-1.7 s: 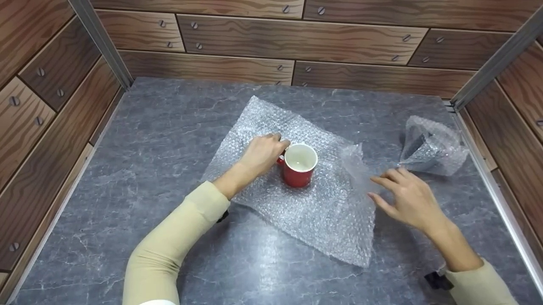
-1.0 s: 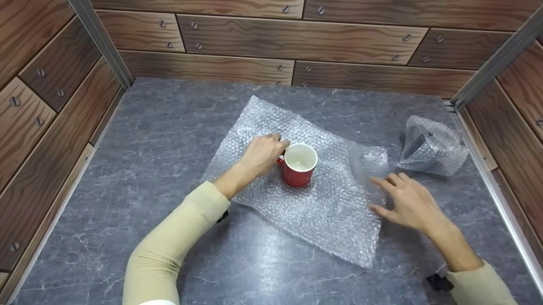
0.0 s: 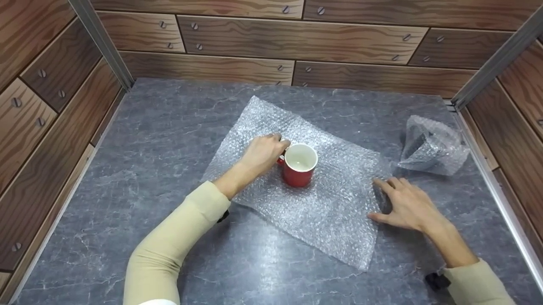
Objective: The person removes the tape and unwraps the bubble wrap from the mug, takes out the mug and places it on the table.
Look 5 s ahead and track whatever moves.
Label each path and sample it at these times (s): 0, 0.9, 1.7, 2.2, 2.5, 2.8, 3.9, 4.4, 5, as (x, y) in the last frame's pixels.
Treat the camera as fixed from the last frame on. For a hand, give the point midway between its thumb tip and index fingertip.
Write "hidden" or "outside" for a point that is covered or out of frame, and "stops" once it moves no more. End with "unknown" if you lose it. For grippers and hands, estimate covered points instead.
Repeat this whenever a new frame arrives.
left hand: (291, 152) (289, 153) (295, 168) (302, 169) (306, 170) (306, 170) (300, 164) (296, 160) (291, 159)
right hand: (375, 200) (375, 201) (367, 204) (366, 204) (365, 204) (365, 205) (358, 216) (352, 224) (342, 233)

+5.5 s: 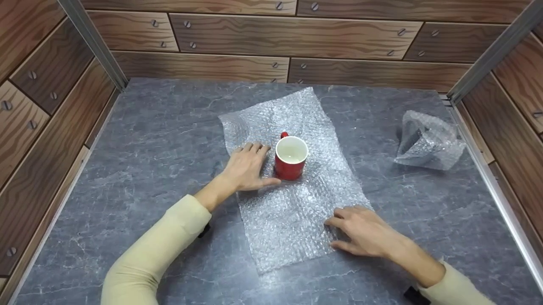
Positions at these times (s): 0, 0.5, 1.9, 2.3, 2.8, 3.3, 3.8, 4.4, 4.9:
red mug with white interior: (290, 158) (289, 158) (289, 158) (289, 158) (289, 158) (289, 158) (288, 157) (296, 158) (307, 160)
left hand: (283, 168) (277, 185) (273, 192) stops
right hand: (333, 236) (326, 238) (316, 166) (308, 159) (298, 160) (295, 162) (294, 161) (302, 163) (313, 167)

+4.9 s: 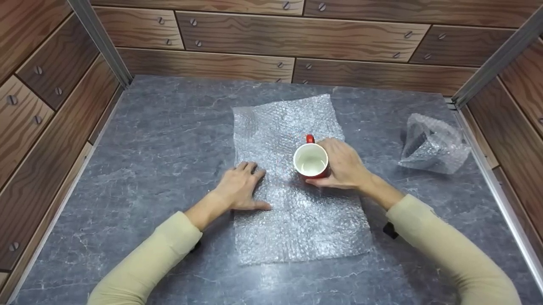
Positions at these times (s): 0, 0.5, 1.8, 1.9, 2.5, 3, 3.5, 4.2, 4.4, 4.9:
red mug with white interior: (311, 161) (322, 169) (373, 179) (378, 181) (406, 190) (418, 196) (429, 202) (432, 205) (432, 204) (444, 196)
right hand: (317, 168) (328, 175) (377, 184) (382, 185) (410, 194) (422, 200) (433, 206) (439, 210) (438, 206) (424, 199)

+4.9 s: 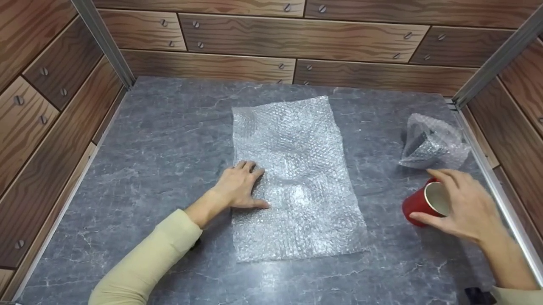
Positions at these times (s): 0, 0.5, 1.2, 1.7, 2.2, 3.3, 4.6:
clear bubble wrap sheet: (294, 177) (294, 176) (293, 176) (293, 176) (288, 174) (270, 165) (249, 158)
left hand: (274, 190) (275, 189) (275, 188) (275, 187) (270, 186) (284, 197) (286, 211)
right hand: (423, 197) (385, 196) (355, 204) (347, 209) (340, 214) (316, 204) (291, 198)

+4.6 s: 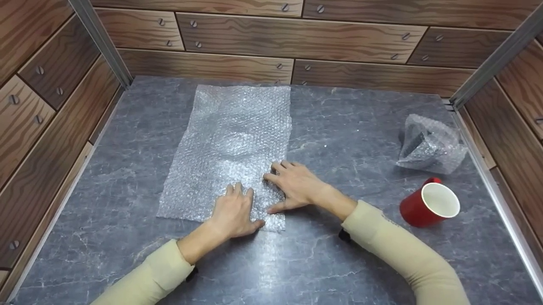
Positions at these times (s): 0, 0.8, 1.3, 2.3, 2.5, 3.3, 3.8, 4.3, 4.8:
dark mug wrapped in bubble wrap: (431, 146) (431, 146) (431, 146) (431, 146) (431, 146) (431, 146) (431, 146) (431, 146) (509, 166)
right hand: (273, 197) (295, 197) (330, 194) (406, 181) (423, 175) (471, 163) (483, 159) (497, 164) (499, 166)

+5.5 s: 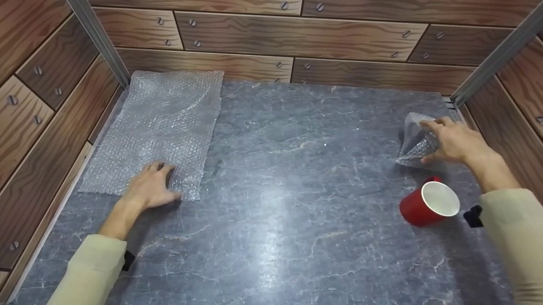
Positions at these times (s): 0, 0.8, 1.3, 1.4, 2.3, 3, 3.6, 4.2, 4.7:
dark mug wrapped in bubble wrap: (428, 142) (421, 144) (412, 145) (408, 146) (386, 149) (367, 154) (350, 158) (340, 162) (339, 162)
left hand: (189, 181) (189, 181) (189, 182) (189, 182) (189, 182) (200, 176) (228, 173) (262, 169) (291, 162)
right hand: (424, 146) (416, 146) (406, 147) (403, 148) (383, 153) (366, 160) (350, 167) (340, 172) (344, 171)

